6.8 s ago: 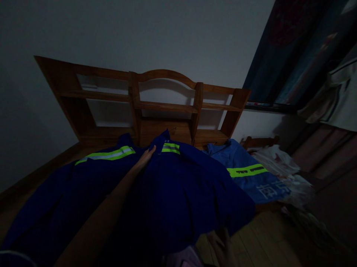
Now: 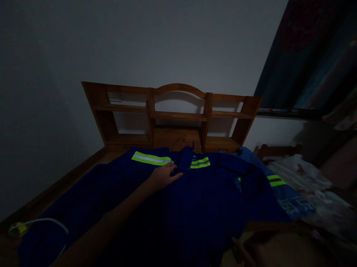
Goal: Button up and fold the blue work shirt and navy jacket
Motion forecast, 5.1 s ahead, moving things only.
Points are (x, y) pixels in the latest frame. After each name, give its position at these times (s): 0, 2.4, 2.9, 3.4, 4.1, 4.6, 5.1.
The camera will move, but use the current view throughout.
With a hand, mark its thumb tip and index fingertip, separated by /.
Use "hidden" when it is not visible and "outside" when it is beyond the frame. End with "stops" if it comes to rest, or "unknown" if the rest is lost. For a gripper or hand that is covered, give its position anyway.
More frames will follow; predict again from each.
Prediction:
navy jacket with reflective stripes: (170, 208) (175, 213) (174, 203) (171, 192) (169, 196) (171, 195) (173, 195)
left hand: (181, 174)/(178, 168) (179, 161)/(179, 154) (170, 158)/(170, 157) (168, 164)/(167, 155) (169, 158)/(170, 158) (173, 160)/(174, 163) (173, 159)/(174, 162)

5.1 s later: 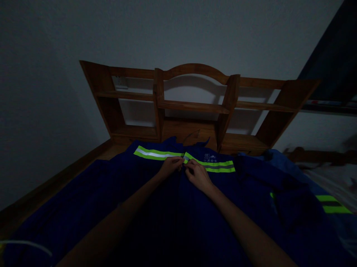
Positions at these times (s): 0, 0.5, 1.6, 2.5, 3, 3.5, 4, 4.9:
left hand: (184, 159)/(184, 164) (181, 165)/(181, 162) (178, 163)/(180, 164) (181, 163)/(178, 165) (180, 164)/(178, 163) (181, 165)/(179, 163) (184, 168)/(180, 164) (181, 167)/(180, 167)
right hand: (188, 168)/(183, 167) (192, 158)/(189, 158) (182, 164)/(183, 164) (182, 167)/(184, 164) (182, 167)/(184, 164) (185, 163)/(185, 164) stops

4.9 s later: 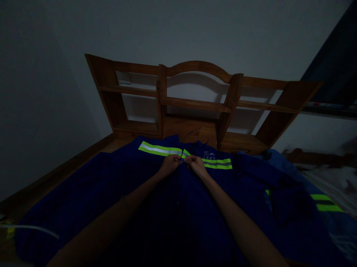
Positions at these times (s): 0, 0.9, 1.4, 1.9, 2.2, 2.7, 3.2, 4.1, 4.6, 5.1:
navy jacket with reflective stripes: (179, 205) (179, 205) (179, 205) (180, 205) (179, 206) (180, 203) (187, 188) (184, 192) stops
left hand: (181, 162)/(181, 163) (181, 158)/(181, 160) (181, 157)/(181, 160) (180, 159)/(181, 161) (181, 158)/(181, 161) (152, 150)/(147, 144) (150, 125)/(151, 125) (186, 167)/(184, 166) (186, 170)/(185, 169) (185, 164)/(183, 163)
right hand: (185, 160)/(185, 160) (186, 160)/(185, 161) (187, 160)/(185, 161) (187, 161)/(186, 162) (189, 156)/(187, 158) (228, 160)/(231, 158) (243, 128)/(242, 127) (198, 170)/(193, 172) (195, 173)/(189, 172) (194, 166)/(189, 161)

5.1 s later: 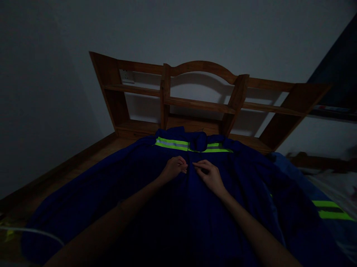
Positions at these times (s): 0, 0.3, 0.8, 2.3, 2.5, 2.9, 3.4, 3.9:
left hand: (188, 165)/(186, 165) (186, 170)/(188, 166) (188, 173)/(188, 170) (193, 169)/(189, 169) (191, 169)/(187, 168) (190, 170)/(186, 167) (192, 166)/(188, 165) (193, 173)/(190, 166)
right hand: (198, 168)/(192, 163) (195, 171)/(190, 167) (195, 171)/(190, 169) (193, 172)/(192, 170) stops

